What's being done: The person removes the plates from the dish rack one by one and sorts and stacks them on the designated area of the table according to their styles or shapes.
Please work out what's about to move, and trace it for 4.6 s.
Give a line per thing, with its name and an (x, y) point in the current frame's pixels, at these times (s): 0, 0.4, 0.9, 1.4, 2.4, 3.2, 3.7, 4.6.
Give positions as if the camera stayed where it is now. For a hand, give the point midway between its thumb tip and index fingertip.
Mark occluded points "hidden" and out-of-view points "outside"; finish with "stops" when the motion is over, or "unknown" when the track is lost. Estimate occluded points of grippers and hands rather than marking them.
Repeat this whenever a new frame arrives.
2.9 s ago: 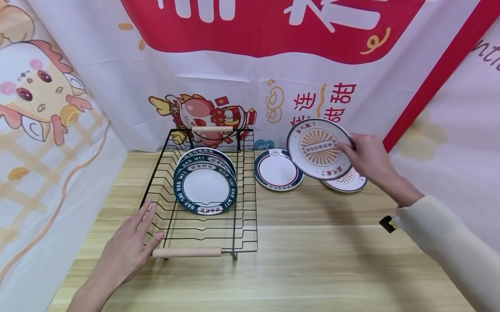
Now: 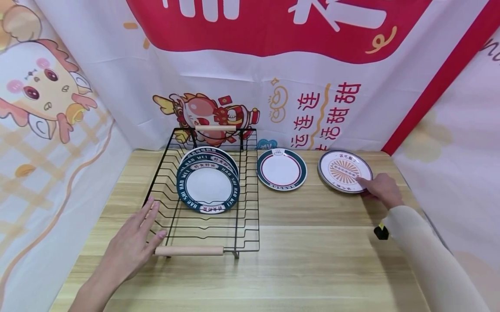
right hand: (357, 187) (359, 186) (347, 165) (304, 152) (220, 167) (209, 171) (211, 173) (210, 178)

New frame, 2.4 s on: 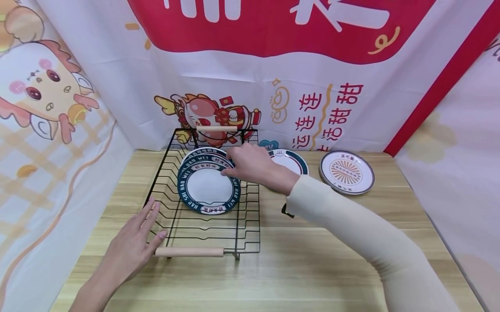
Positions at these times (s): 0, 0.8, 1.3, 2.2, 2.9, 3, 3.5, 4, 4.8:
teal-rimmed plate with white lettering: (209, 187) (208, 187) (208, 186) (207, 188) (209, 177) (211, 174) (227, 162) (257, 154) (323, 187)
right hand: (221, 168) (210, 172) (211, 173) (211, 179) (217, 170) (220, 168) (242, 160) (274, 152) (337, 187)

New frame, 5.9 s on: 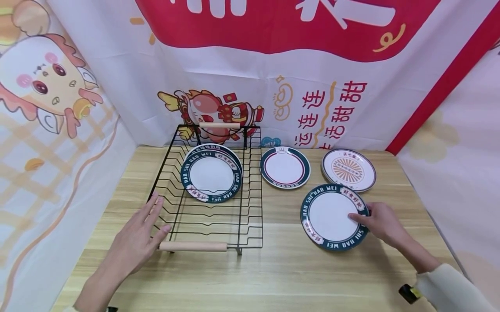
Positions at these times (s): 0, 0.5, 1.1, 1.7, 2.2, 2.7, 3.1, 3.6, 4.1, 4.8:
teal-rimmed plate with white lettering: (334, 218) (329, 220) (326, 221) (323, 221) (322, 227) stops
right hand: (348, 216) (342, 223) (340, 227) (343, 226) (314, 194) (273, 163) (240, 156) (220, 157) (212, 162) (214, 165)

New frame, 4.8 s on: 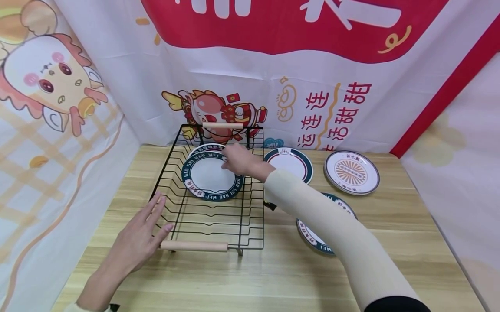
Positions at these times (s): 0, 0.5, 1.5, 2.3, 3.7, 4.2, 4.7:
teal-rimmed plate with white lettering: (212, 175) (212, 175) (216, 162) (256, 155) (349, 206) (349, 213) (341, 220)
right hand: (217, 165) (217, 168) (225, 156) (269, 152) (362, 206) (362, 211) (357, 221)

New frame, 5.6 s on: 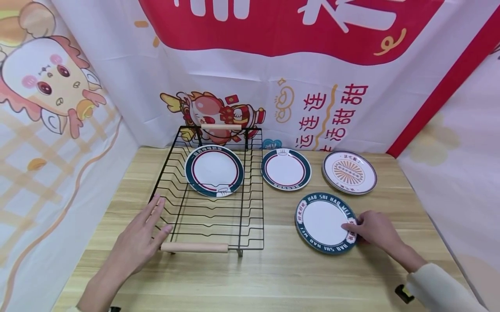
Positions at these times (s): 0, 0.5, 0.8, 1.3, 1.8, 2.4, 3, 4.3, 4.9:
teal-rimmed plate with red ring: (214, 172) (214, 172) (214, 172) (214, 172) (214, 172) (214, 172) (214, 172) (262, 118) (302, 127)
right hand: (345, 230) (341, 211) (320, 185) (271, 152) (237, 147) (221, 156) (222, 160) (275, 119) (312, 129)

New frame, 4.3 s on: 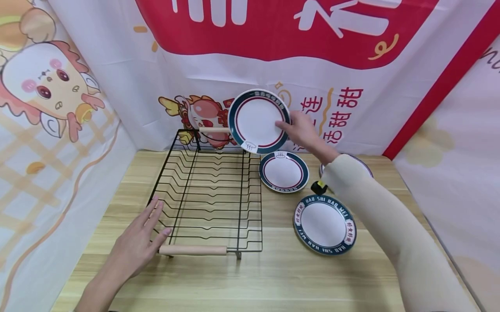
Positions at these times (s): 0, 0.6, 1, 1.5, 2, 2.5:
teal-rimmed plate with red ring: (259, 121) (299, 130) (303, 149) (304, 160) (295, 169) (287, 171)
right hand: (272, 122) (309, 132) (313, 147) (315, 156) (309, 165) (302, 171)

